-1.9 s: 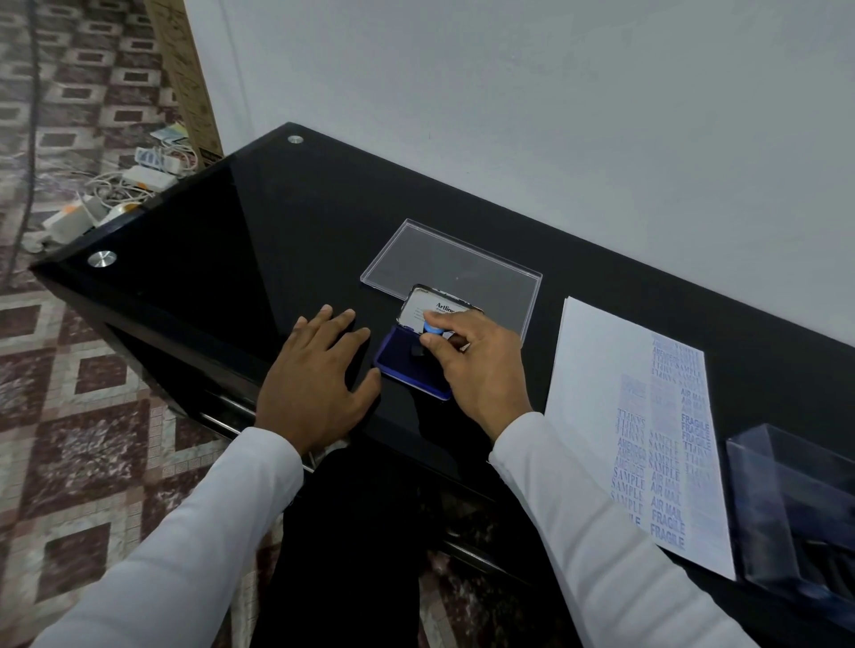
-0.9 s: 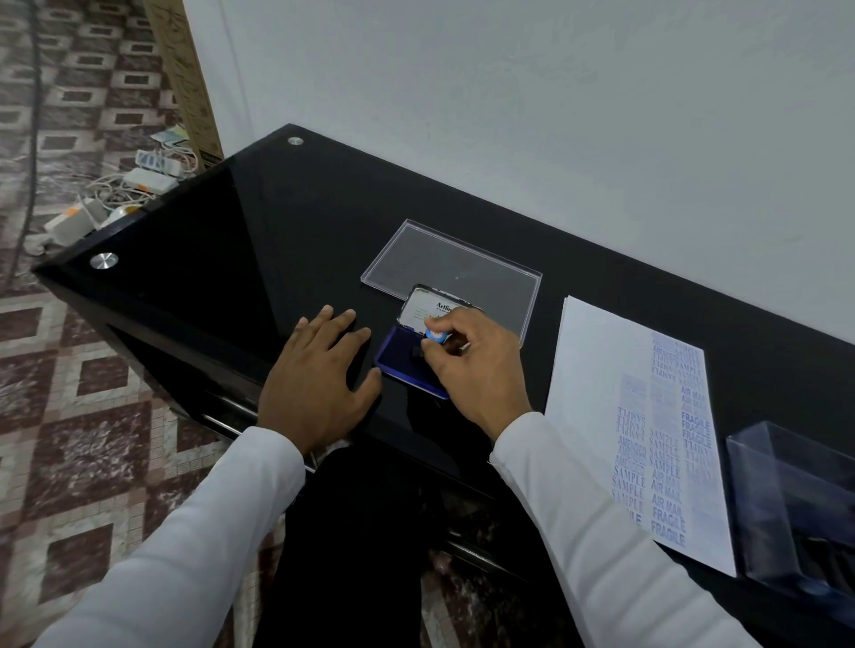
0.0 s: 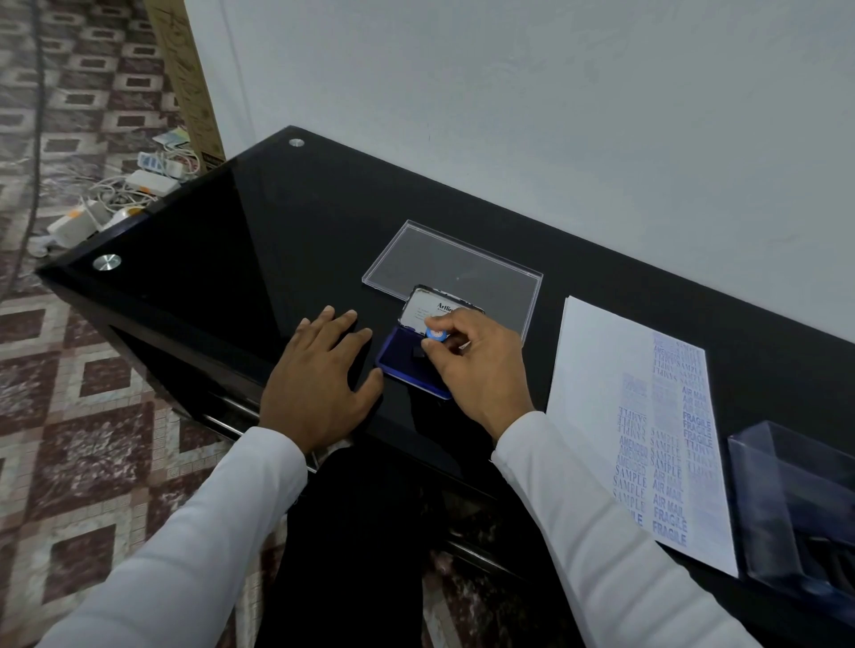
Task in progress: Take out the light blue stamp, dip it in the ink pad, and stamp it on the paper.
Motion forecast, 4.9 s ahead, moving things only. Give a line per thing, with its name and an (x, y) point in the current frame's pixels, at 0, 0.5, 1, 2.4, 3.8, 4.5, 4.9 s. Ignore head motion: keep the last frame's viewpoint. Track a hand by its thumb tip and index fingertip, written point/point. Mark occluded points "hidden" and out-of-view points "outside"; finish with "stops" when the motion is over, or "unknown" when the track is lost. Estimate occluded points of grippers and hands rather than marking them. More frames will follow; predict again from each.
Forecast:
black rubber stamp with light blue cap: (429, 342) (427, 340) (429, 341) (675, 372) (655, 359) stops
left hand: (380, 368)/(365, 328) (380, 368)/(366, 328) (380, 367)/(367, 327) (609, 387)/(594, 342) (611, 378)/(597, 345) stops
right hand: (430, 339)/(431, 321) (432, 333)/(432, 311) (428, 337)/(429, 317) (681, 362)/(683, 346) (658, 348)/(662, 335) stops

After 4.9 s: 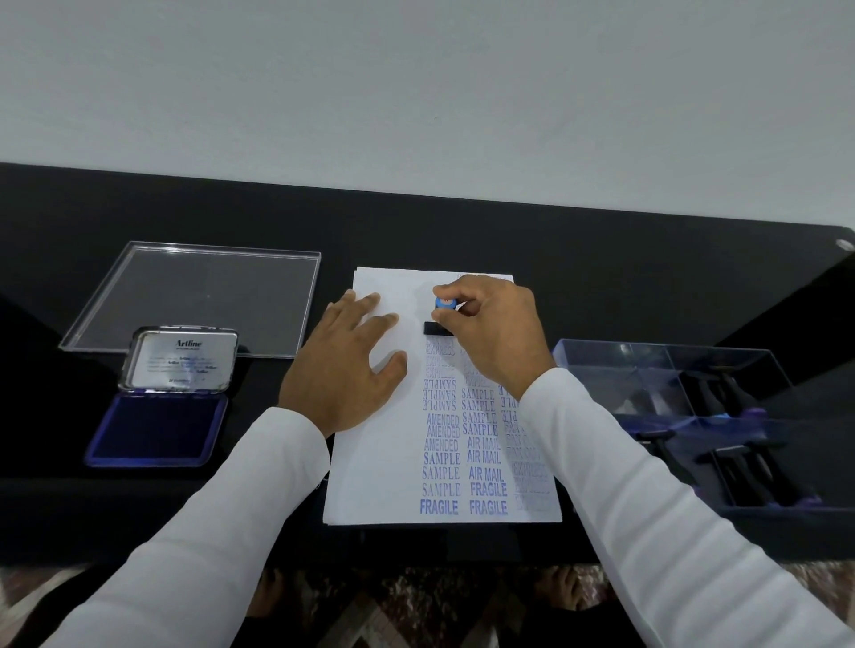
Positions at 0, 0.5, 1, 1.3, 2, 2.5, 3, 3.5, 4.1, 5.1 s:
black rubber stamp with light blue cap: (442, 315) (443, 315) (443, 318) (443, 316) (443, 317) (443, 313) (443, 317) (443, 316) (442, 317) (463, 303)
right hand: (440, 305)/(440, 289) (438, 304)/(441, 286) (435, 309)/(439, 294) (438, 306)/(440, 286) (437, 309)/(440, 294) (439, 303)/(441, 282) (438, 308)/(439, 290) (438, 308)/(440, 288) (438, 309)/(439, 290) (467, 286)/(469, 271)

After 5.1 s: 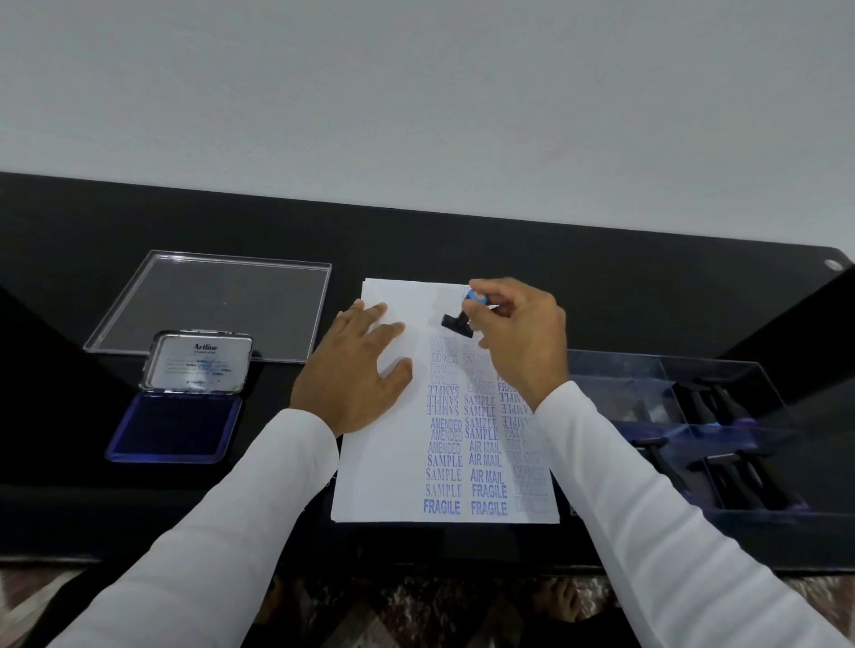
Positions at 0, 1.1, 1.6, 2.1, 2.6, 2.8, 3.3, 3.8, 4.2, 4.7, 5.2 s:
black rubber stamp with light blue cap: (466, 313) (486, 323) (486, 323) (486, 323) (482, 326) (461, 330) (332, 358) (207, 390) (149, 407) (147, 412) (150, 417)
left hand: (410, 357)/(399, 320) (409, 357)/(398, 321) (408, 357)/(399, 321) (410, 357)/(399, 320) (407, 351)/(394, 307) (391, 356)/(377, 312) (252, 405)/(235, 351) (129, 452)/(101, 395) (111, 466)/(95, 404) (117, 467)/(110, 412) (122, 463)/(112, 409)
right hand: (470, 297)/(472, 283) (503, 302)/(502, 295) (503, 303)/(502, 296) (504, 301)/(503, 294) (498, 304)/(496, 297) (477, 310)/(475, 300) (340, 332)/(336, 318) (203, 378)/(195, 359) (138, 407)/(137, 373) (140, 405)/(136, 377) (144, 415)/(143, 394)

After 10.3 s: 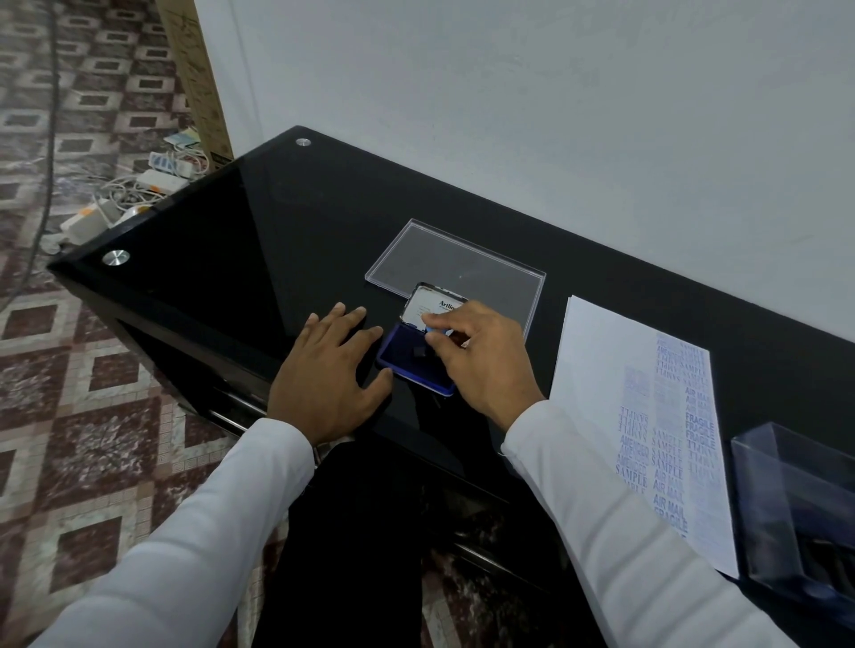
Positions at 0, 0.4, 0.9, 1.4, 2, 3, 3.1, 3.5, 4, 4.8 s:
black rubber stamp with light blue cap: (427, 339) (429, 342) (428, 339) (429, 339) (496, 341) (689, 360) (684, 355) (667, 351) (659, 352) (657, 353)
left hand: (390, 368)/(376, 326) (390, 369)/(376, 327) (390, 369)/(377, 326) (390, 368)/(377, 325) (443, 362)/(427, 313) (619, 373)/(610, 334) (620, 369)/(612, 331) (618, 365)/(610, 336) stops
right hand: (433, 331)/(429, 310) (433, 337)/(429, 322) (433, 332)/(431, 311) (434, 331)/(430, 311) (501, 336)/(497, 316) (698, 349)/(699, 334) (693, 342)/(694, 328) (673, 340)/(673, 327) (664, 342)/(665, 328) (662, 343)/(662, 331)

